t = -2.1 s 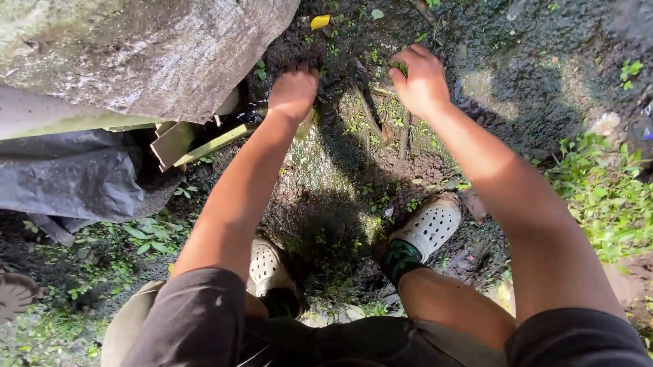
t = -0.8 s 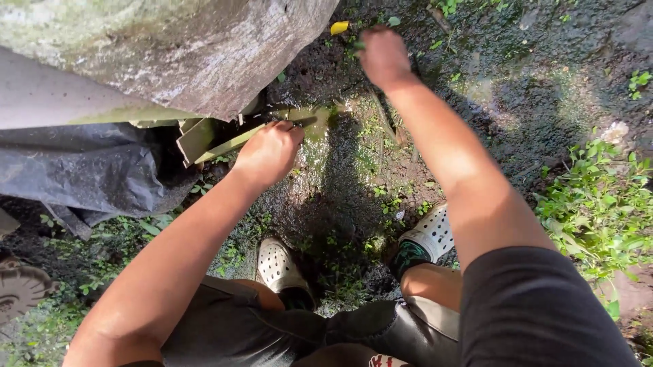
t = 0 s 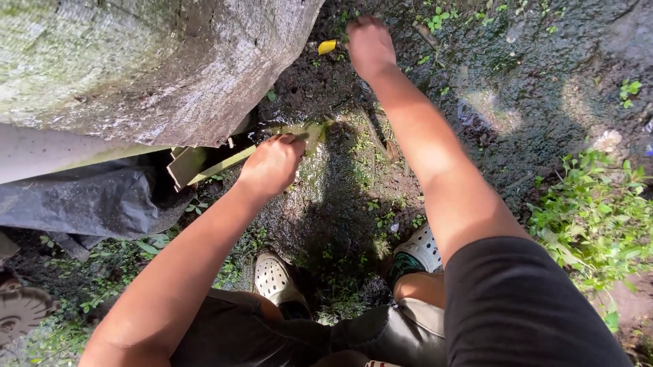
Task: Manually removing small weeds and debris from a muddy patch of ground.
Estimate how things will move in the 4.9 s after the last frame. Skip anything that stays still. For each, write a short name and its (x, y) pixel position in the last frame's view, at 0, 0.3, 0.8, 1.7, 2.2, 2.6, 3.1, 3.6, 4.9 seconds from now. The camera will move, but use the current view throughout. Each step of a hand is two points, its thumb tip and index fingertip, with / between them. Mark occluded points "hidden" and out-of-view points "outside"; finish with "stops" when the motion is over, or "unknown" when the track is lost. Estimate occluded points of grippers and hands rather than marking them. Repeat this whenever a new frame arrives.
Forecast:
bunch of small green weeds: (346, 38) (354, 24) (421, 50) (605, 155) (646, 202) outside hidden hidden hidden
left hand: (281, 159)/(288, 160) (284, 155)/(294, 156) (302, 148)/(304, 157) (391, 150)/(393, 150) (402, 161)/(405, 161) (402, 157)/(405, 159) (489, 159)/(490, 161) (568, 174)/(575, 167) (456, 186)/(452, 180)
right hand: (353, 48)/(350, 34) (378, 49)/(359, 39) (414, 56)/(414, 52) (598, 151)/(616, 150) unknown

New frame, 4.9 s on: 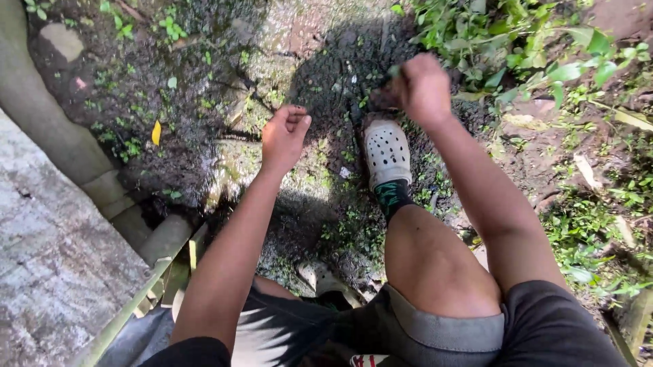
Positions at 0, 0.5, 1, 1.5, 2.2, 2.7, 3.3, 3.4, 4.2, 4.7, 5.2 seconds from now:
left hand: (310, 119)/(306, 115) (328, 146)/(325, 144) (322, 140)/(323, 146) (342, 139)/(339, 127) (348, 94)/(342, 98) (322, 72)/(316, 66) (260, 113)/(255, 102) (251, 118)/(248, 109) (229, 80)/(229, 79) (218, 69)/(220, 72) (240, 68)/(239, 63)
right hand: (402, 70)/(405, 83) outside (390, 78)/(388, 80) (368, 101)/(368, 88) outside (429, 3)/outside (298, 28)/(289, 17) (282, 23)/(271, 11) outside outside outside

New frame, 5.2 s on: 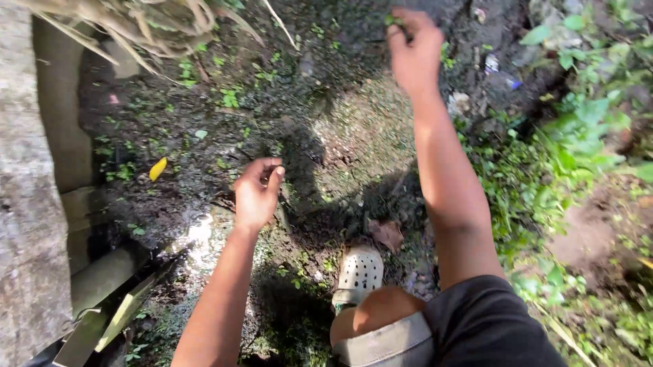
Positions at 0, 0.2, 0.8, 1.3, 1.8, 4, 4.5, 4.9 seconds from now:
bright green leafy weed: (447, 57) (447, 57) (485, 61) hidden hidden hidden hidden hidden
left hand: (280, 169)/(280, 162) (292, 168)/(293, 161) (308, 163)/(308, 156) (349, 148)/(352, 141) (335, 156)/(339, 151) (280, 181)/(280, 175) (276, 180)/(277, 172) (232, 204)/(235, 196)
right hand: (394, 27)/(391, 11) (462, 41)/(466, 29) (480, 61)/(475, 56) (451, 66)/(452, 63) (547, 116)/(550, 114) (333, 18)/(329, 27) (494, 119)/(499, 108) (312, 140)/(313, 128)

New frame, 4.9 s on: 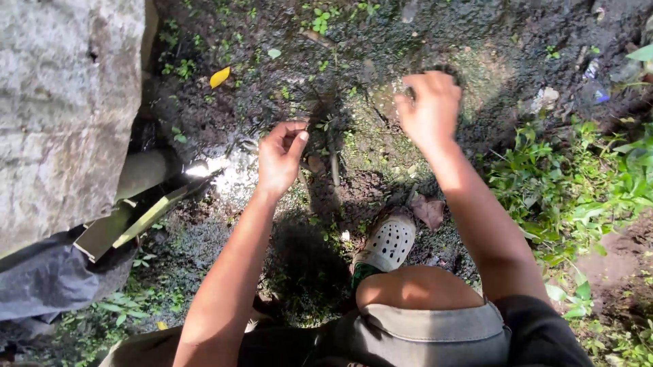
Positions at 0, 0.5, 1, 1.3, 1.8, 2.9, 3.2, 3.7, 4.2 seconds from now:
small green weed sprig: hidden (330, 125) (330, 125) (330, 125) (330, 125) (330, 125) (333, 122) (426, 117) hidden
left hand: (304, 135)/(306, 128) (261, 130)/(258, 126) (194, 79)/(179, 60) (186, 84)/(184, 76) (207, 73)/(215, 69) (276, 128)/(279, 120) (282, 129)/(286, 125) (288, 132)/(291, 127) (283, 165)/(285, 160)
right hand: (400, 93)/(406, 81) (369, 83)/(371, 89) (492, 148)/(490, 128) (454, 141)/(453, 132) (432, 138)/(429, 130) (346, 137)/(339, 124) (339, 128)/(336, 123) (422, 127)/(422, 120) (348, 141)/(348, 131)

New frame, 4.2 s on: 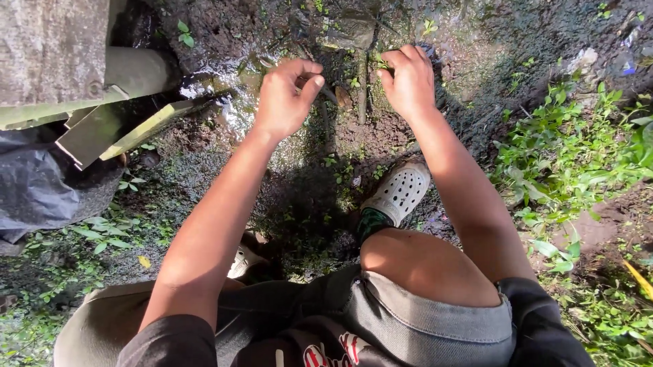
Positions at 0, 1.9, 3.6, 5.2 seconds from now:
left hand: (320, 79)/(321, 74) (379, 100)/(366, 110) unknown
right hand: (381, 71)/(384, 59) (634, 179)/(613, 161) (343, 155)/(337, 159) unknown

